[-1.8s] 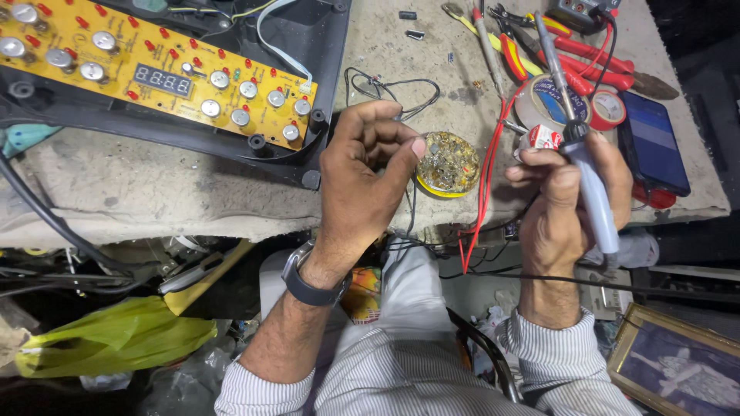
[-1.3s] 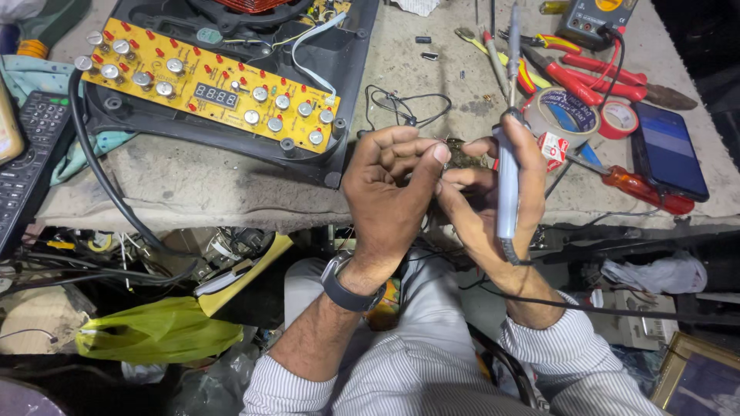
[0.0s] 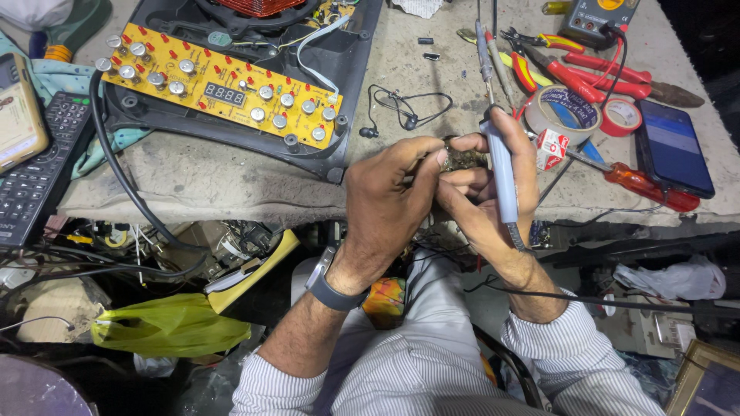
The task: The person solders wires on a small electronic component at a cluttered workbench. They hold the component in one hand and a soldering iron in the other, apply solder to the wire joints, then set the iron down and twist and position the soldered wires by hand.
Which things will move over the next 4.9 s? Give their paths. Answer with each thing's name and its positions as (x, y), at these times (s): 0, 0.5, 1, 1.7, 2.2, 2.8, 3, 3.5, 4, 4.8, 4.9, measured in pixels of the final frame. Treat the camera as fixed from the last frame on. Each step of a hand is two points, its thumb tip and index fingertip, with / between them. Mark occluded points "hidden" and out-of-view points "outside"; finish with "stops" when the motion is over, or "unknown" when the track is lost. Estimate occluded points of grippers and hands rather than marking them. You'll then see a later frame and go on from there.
soldering iron with light blue handle: (494, 121) (529, 120) (593, 119) (599, 134) (554, 141) (551, 141) (551, 141) (551, 140) (569, 141) stops
small connector on thin black earphone wire: (445, 162) (434, 144) (425, 129) (429, 134) stops
left hand: (441, 155)/(437, 144) (430, 147)/(427, 129) (424, 138)/(422, 124) (426, 142)/(426, 132) (425, 141)/(424, 134) (425, 140)/(424, 132) (425, 140)/(423, 133) (424, 139)/(424, 134) (425, 140)/(424, 135) (422, 142)/(421, 133) (423, 142)/(419, 128)
right hand: (441, 186)/(501, 116) (467, 176)/(537, 119) (522, 160)/(606, 124) (646, 155)/(600, 144) (603, 132)/(559, 150) (595, 132)/(561, 149) (595, 132)/(564, 149) (597, 129)/(560, 148) (616, 137)/(569, 138) stops

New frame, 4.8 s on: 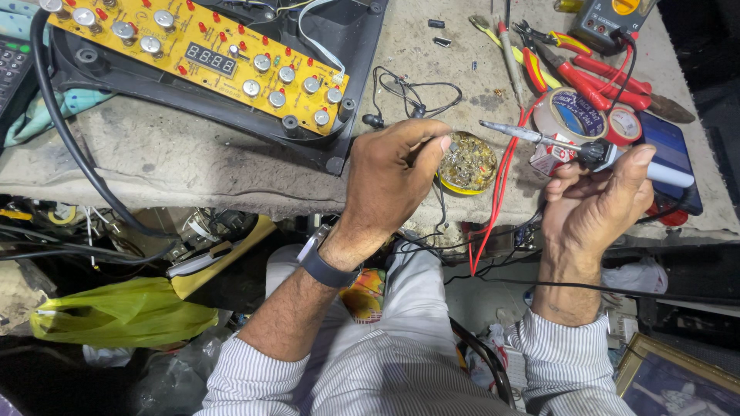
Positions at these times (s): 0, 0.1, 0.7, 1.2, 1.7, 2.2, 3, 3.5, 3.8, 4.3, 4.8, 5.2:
soldering iron with light blue handle: (595, 154) (595, 153) (608, 155) (686, 212) (561, 169) (547, 134) (549, 120) (557, 118) (563, 123) (559, 139) (617, 148) (597, 153)
small connector on thin black earphone wire: (449, 134) (449, 133) (444, 141) (451, 156) (469, 191) (487, 195) (482, 184) (479, 192) (476, 197) (473, 199) (458, 170) (471, 153)
left hand: (444, 140)/(444, 130) (445, 140)/(442, 124) (444, 145)/(431, 99) (452, 162)/(433, 106) (470, 199)/(458, 175) (461, 219)/(482, 198) (473, 201)/(479, 168) (477, 204)/(475, 191) (473, 210)/(468, 198) (465, 205)/(465, 193) (445, 174)/(456, 164) (457, 155)/(466, 147)
right hand: (653, 157)/(591, 151) (654, 158)/(591, 151) (669, 165)/(611, 167) outside/(683, 220) (562, 211)/(588, 171) (495, 197)/(565, 138) (490, 183)/(568, 121) (493, 186)/(580, 127) (491, 190)/(580, 134) (492, 200)/(578, 147) (581, 194)/(632, 159) (624, 186)/(623, 170)

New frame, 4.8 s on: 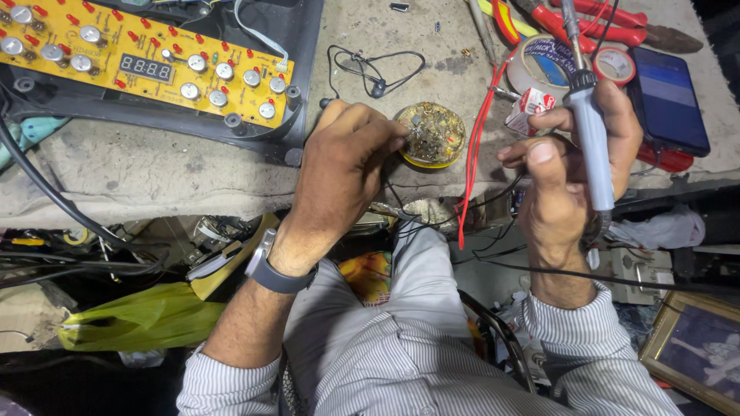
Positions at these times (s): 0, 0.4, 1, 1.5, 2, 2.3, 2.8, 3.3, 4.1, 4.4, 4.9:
soldering iron with light blue handle: (583, 86) (567, 94) (566, 119) (551, 131) (544, 129) (542, 126) (550, 111) (563, 102) stops
small connector on thin black earphone wire: (407, 138) (422, 117) (440, 101) (437, 100) (436, 98) (433, 96) (430, 79) (413, 98) stops
left hand: (395, 143)/(403, 131) (409, 121)/(414, 111) (431, 106)/(432, 95) (427, 102)/(427, 94) (428, 102)/(424, 96) (428, 100)/(423, 95) (423, 83)/(420, 75) (402, 99)/(402, 97) stops
right hand: (545, 144)/(604, 95) (597, 127)/(601, 109) (613, 122)/(600, 130) (590, 126)/(584, 137) (585, 123)/(582, 135) (583, 117)/(579, 131) (568, 114)/(549, 121) (628, 81)/(590, 104) (620, 73)/(590, 96) (620, 71)/(591, 84) (622, 72)/(590, 85)

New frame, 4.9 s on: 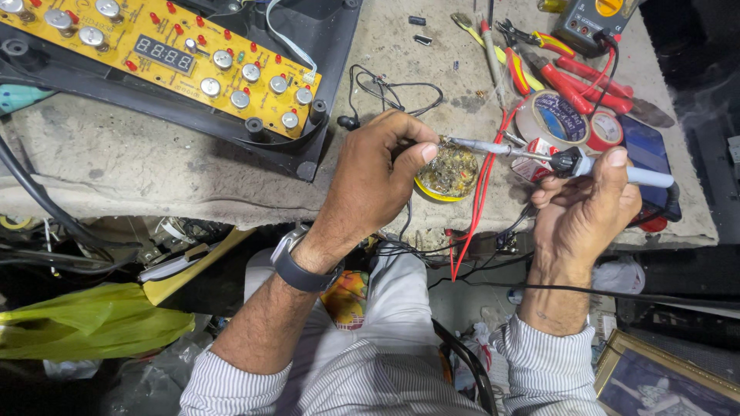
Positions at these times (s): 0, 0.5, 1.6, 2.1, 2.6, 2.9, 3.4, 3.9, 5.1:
right hand: (625, 152)/(593, 156) (625, 153)/(589, 164) (625, 157)/(589, 166) (626, 158)/(591, 166) (630, 159)/(593, 172) (628, 161)/(591, 172) (630, 160)/(592, 168) (632, 160)/(591, 175) (628, 165)/(589, 176)

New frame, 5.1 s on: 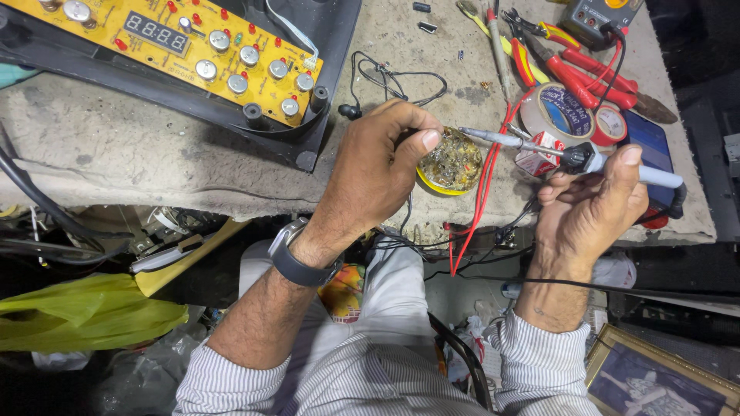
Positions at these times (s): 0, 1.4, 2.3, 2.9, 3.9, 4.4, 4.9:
right hand: (643, 152)/(600, 165) (648, 151)/(607, 169) (650, 150)/(606, 169) (651, 152)/(604, 169) (651, 154)/(610, 175) stops

